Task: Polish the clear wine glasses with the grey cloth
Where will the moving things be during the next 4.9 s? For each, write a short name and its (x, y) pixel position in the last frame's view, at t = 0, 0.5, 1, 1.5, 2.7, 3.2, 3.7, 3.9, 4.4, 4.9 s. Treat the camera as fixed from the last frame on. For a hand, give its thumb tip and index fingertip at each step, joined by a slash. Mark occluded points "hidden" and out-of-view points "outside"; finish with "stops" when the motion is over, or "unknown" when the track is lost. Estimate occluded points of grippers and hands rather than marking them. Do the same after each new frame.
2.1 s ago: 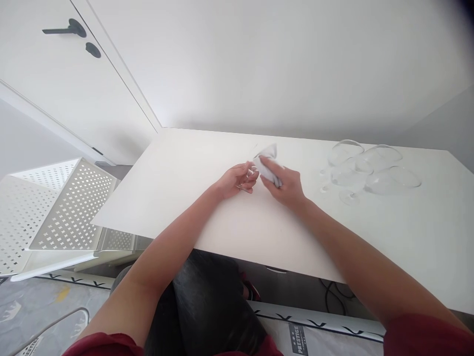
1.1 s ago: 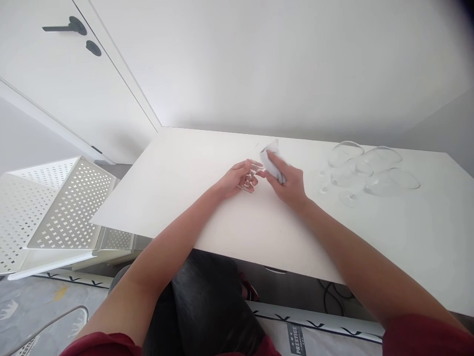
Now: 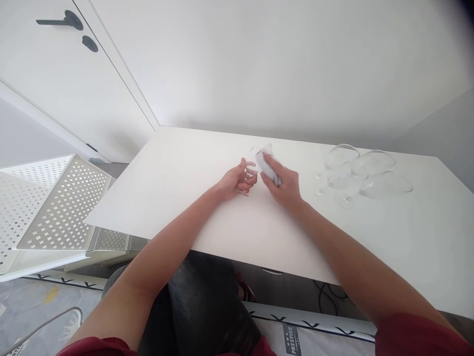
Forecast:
grey cloth: (267, 165) (264, 166) (261, 168) (258, 169) (266, 165) (258, 169) (255, 172) (256, 172) (255, 185) (254, 195)
tall clear wine glass: (254, 163) (254, 164) (252, 164) (250, 166) (250, 166) (247, 170) (245, 171) (245, 172) (246, 160) (250, 159)
left hand: (249, 156)/(256, 172) (248, 153)/(255, 172) (249, 154)/(253, 171) (247, 152)/(253, 169) (243, 150)/(257, 165) (240, 149)/(255, 167) (242, 151)/(254, 165) (246, 155)/(257, 165) (240, 148)/(250, 149) (255, 163)/(249, 148)
right hand: (262, 177)/(259, 160) (261, 179)/(255, 164) (261, 178)/(257, 162) (260, 179)/(255, 164) (262, 177)/(257, 160) (259, 182)/(252, 166) (257, 184)/(249, 170) (259, 183)/(252, 168) (252, 190)/(247, 185) (252, 193)/(240, 187)

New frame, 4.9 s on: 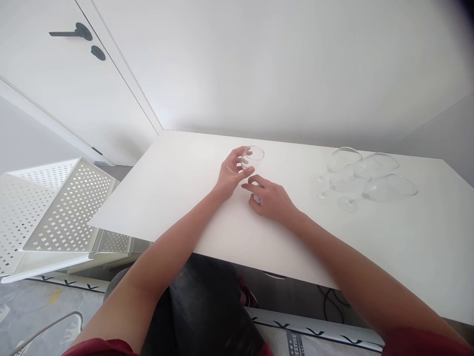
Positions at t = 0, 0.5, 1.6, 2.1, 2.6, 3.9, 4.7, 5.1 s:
grey cloth: (256, 198) (254, 197) hidden hidden (261, 221) (264, 236) stops
tall clear wine glass: (252, 162) (257, 163) (329, 152) (331, 149) stops
left hand: (256, 165)/(251, 150) (260, 168)/(255, 150) (245, 156)/(253, 167) (249, 158)/(254, 173) (263, 187)/(246, 191) (284, 201)/(288, 186) (332, 210)/(332, 189) (331, 200)/(325, 188)
right hand: (254, 195)/(242, 190) (251, 194)/(246, 189) (285, 173)/(295, 173) (279, 175)/(286, 173) (250, 240)/(263, 234) (273, 262)/(275, 246) (276, 267)/(274, 247) (278, 267)/(276, 249)

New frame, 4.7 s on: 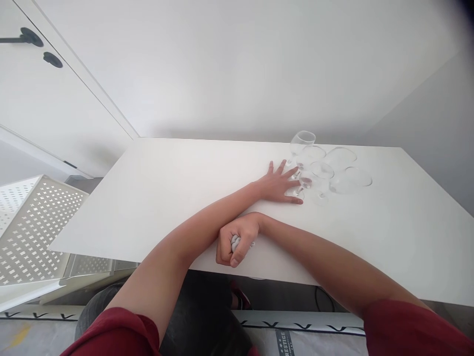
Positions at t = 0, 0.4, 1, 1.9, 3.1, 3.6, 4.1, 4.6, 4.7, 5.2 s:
grey cloth: (236, 242) (236, 243) (236, 243) (237, 243) (242, 250) stops
tall clear wine glass: (301, 145) (301, 147) (231, 149) (191, 149) stops
clear wine glass: (310, 158) (309, 159) (233, 161) (189, 162) (184, 164) stops
clear wine glass: (316, 174) (316, 174) (237, 179) (189, 182) stops
clear wine glass: (338, 161) (338, 161) (338, 161) (338, 161) (338, 161) (338, 161) (293, 163) (223, 157) (218, 158) (219, 158)
clear wine glass: (348, 181) (348, 181) (348, 181) (348, 181) (348, 181) (348, 181) (303, 178) (238, 170) (234, 169) (241, 166)
left hand: (306, 206)/(306, 185) (305, 196)/(301, 184) (242, 199)/(246, 182) (204, 199)/(210, 183) (293, 209)/(301, 196) (318, 200)/(322, 184) (279, 194)/(286, 185) (228, 189)/(229, 177) (224, 190)/(227, 178) (231, 191)/(225, 176)
right hand: (245, 274)/(248, 251) (247, 274)/(250, 253) (244, 272)/(249, 253) (242, 268)/(247, 254) (258, 277)/(258, 259) (265, 277)/(257, 261) (253, 270)/(254, 258) stops

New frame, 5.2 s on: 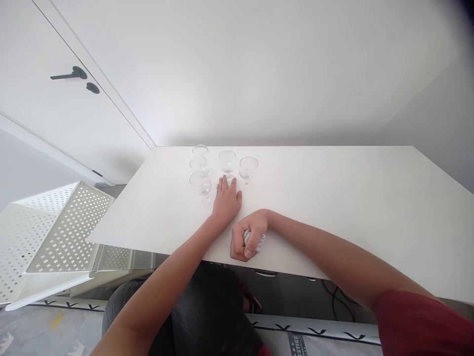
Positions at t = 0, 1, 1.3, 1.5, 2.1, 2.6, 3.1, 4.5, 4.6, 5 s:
grey cloth: (251, 238) (250, 238) (250, 239) (251, 238) (251, 238) (250, 237) (245, 212) (258, 176) stops
clear wine glass: (200, 181) (200, 181) (197, 183) (196, 183) (182, 183) stops
clear wine glass: (227, 161) (217, 161) (213, 163) (211, 164) (203, 166) stops
left hand: (239, 191)/(233, 178) (234, 200)/(232, 188) (233, 200)/(224, 189) (231, 200)/(222, 189) (216, 200)/(215, 193) (237, 164)/(249, 169) (250, 165)/(254, 159) (252, 167)/(251, 163) stops
right hand: (258, 257)/(262, 252) (260, 256)/(262, 252) (259, 257)/(262, 252) (258, 257)/(261, 252) (257, 256)/(261, 251) (256, 254)/(260, 250) (263, 227)/(236, 211) (260, 174)/(253, 181) (260, 183)/(253, 182) (256, 177)/(250, 181)

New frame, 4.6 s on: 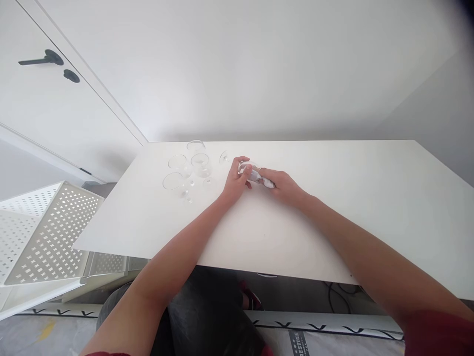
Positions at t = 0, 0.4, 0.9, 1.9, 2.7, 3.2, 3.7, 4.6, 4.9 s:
grey cloth: (258, 176) (258, 175) (256, 175) (266, 169) (265, 175) (270, 171) (271, 170) (269, 170) (273, 174)
clear wine glass: (247, 170) (245, 168) (245, 169) (254, 166) (249, 169) (256, 170) (255, 169) (252, 166) (255, 168)
left hand: (252, 164)/(249, 162) (250, 163)/(247, 162) (255, 166)/(248, 161) (251, 165)/(253, 160) (251, 165)/(253, 161) (252, 170)/(256, 163) (252, 168)/(253, 161) (250, 173)/(252, 158) (254, 176)/(257, 166)
right hand: (260, 181)/(253, 180) (256, 175)/(249, 179) (262, 184)/(251, 178) (263, 173)/(257, 171) (260, 178)/(255, 171) (272, 166)/(264, 175) (275, 163)/(267, 174) (269, 170)/(262, 175) (273, 167)/(268, 174)

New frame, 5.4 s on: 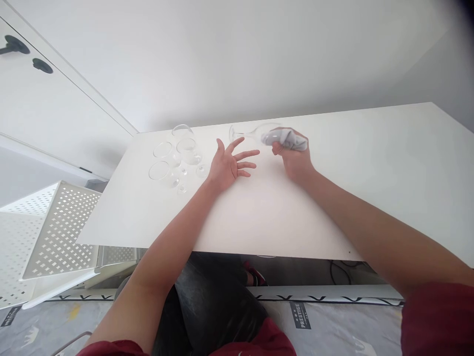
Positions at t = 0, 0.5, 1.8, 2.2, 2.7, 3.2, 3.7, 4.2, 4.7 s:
grey cloth: (286, 139) (266, 154) (277, 146) (278, 144) (266, 144) (269, 142) (261, 158) (279, 149) (266, 153)
clear wine glass: (264, 133) (252, 155) (263, 152) (264, 149) (257, 152) (252, 143) (258, 156) (270, 158) (260, 149)
left hand: (223, 139)/(248, 138) (245, 157)/(250, 139) (247, 161)/(257, 155) (258, 167)/(264, 155) (260, 165)/(259, 179) (250, 150)/(252, 164) (250, 168)/(252, 172) (259, 171)/(245, 179) (256, 157)/(254, 169)
right hand: (273, 141)/(274, 139) (271, 138)/(261, 155) (273, 149)/(269, 154) (283, 134)/(274, 145) (282, 129)/(264, 138) (272, 141)/(266, 140) (251, 168)/(258, 158) (267, 149)/(266, 155) (275, 137)/(260, 144)

